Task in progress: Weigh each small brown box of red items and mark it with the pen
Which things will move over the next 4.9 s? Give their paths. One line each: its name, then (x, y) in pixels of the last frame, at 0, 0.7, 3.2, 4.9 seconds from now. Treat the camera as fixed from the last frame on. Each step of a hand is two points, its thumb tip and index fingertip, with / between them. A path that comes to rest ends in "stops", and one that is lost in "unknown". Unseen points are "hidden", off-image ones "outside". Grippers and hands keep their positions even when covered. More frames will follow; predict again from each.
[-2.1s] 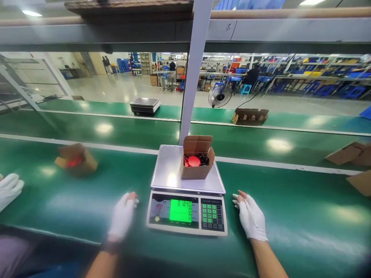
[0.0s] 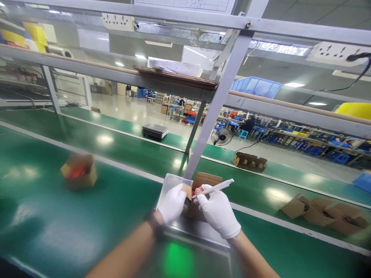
small brown box of red items: (202, 198) (202, 197) hidden (78, 176)
small brown box of red items: (321, 213) (321, 213) (235, 175) (288, 229)
right hand: (198, 188)/(198, 199) (197, 188)/(197, 198) (247, 175)/(246, 179) (244, 192)/(246, 191)

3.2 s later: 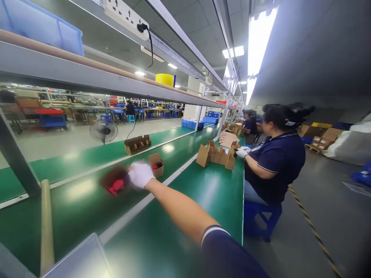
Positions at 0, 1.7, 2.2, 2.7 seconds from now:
small brown box of red items: (116, 181) (170, 215) stops
small brown box of red items: (155, 165) (155, 165) (111, 194) (147, 188)
right hand: (130, 168)/(133, 172) (135, 193)/(138, 186) (117, 193)/(121, 197) (156, 190)/(161, 196)

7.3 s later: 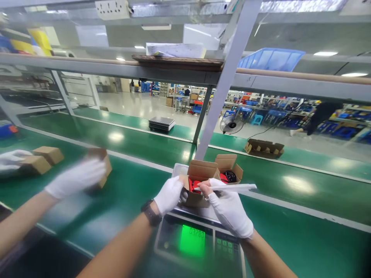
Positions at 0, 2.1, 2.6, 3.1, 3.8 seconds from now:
white pen: (227, 188) hidden (306, 267) (289, 249) (232, 194)
small brown box of red items: (229, 171) (229, 171) (229, 171) (216, 181) (207, 185)
small brown box of red items: (199, 185) (103, 180) (102, 164) stops
left hand: (186, 176)/(187, 188) (112, 182)/(104, 176) (151, 171)/(149, 170) (212, 194)/(208, 177) (192, 178)/(194, 186)

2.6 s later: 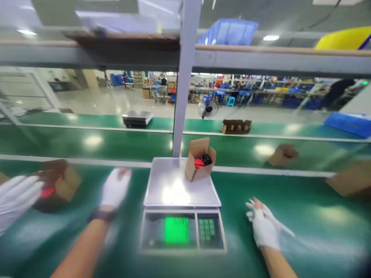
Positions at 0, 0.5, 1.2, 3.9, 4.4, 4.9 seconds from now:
white pen: (271, 219) (255, 216) (203, 179) hidden hidden hidden
small brown box of red items: (200, 161) (190, 169) (182, 175) (76, 178) stops
small brown box of red items: (283, 156) (283, 156) (283, 156) (208, 151) (205, 162) (190, 169)
left hand: (127, 173)/(125, 173) (189, 182)/(184, 166) (167, 171)/(170, 179) (140, 175)/(139, 180) (138, 174)/(137, 180) (137, 192)/(138, 199)
right hand: (254, 201)/(252, 202) (223, 191)/(219, 182) (179, 176)/(179, 182) (213, 148)/(212, 152) (215, 158)/(214, 157) unknown

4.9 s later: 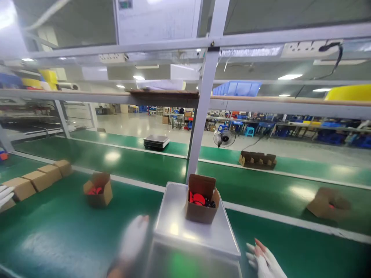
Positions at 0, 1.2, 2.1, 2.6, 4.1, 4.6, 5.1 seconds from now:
white pen: hidden (219, 190) (205, 185) (206, 184) hidden hidden (308, 256)
small brown box of red items: (202, 200) (200, 196) (198, 195) (198, 195) (93, 192) stops
small brown box of red items: (329, 205) (329, 205) (329, 205) (329, 205) (239, 192) (205, 201) (205, 201)
left hand: (147, 215)/(146, 224) (184, 188)/(186, 198) (185, 187)/(188, 194) (186, 187)/(188, 194) (120, 208)/(114, 214) (140, 218)/(135, 226) (157, 196)/(155, 202)

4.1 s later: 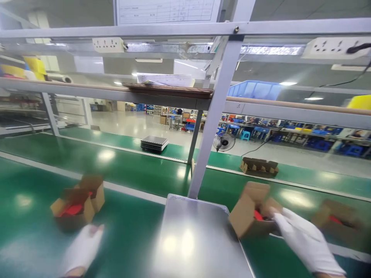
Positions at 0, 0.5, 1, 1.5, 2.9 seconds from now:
white pen: hidden hidden outside (327, 265) (228, 218)
small brown box of red items: (254, 212) (214, 222) stops
left hand: (110, 225)/(103, 233) (134, 241)/(128, 251) (158, 219)/(155, 224) (211, 217)/(194, 224) (199, 216)/(201, 230)
right hand: (269, 212)/(269, 217) outside outside (265, 232)/(258, 238) (208, 218)/(212, 234)

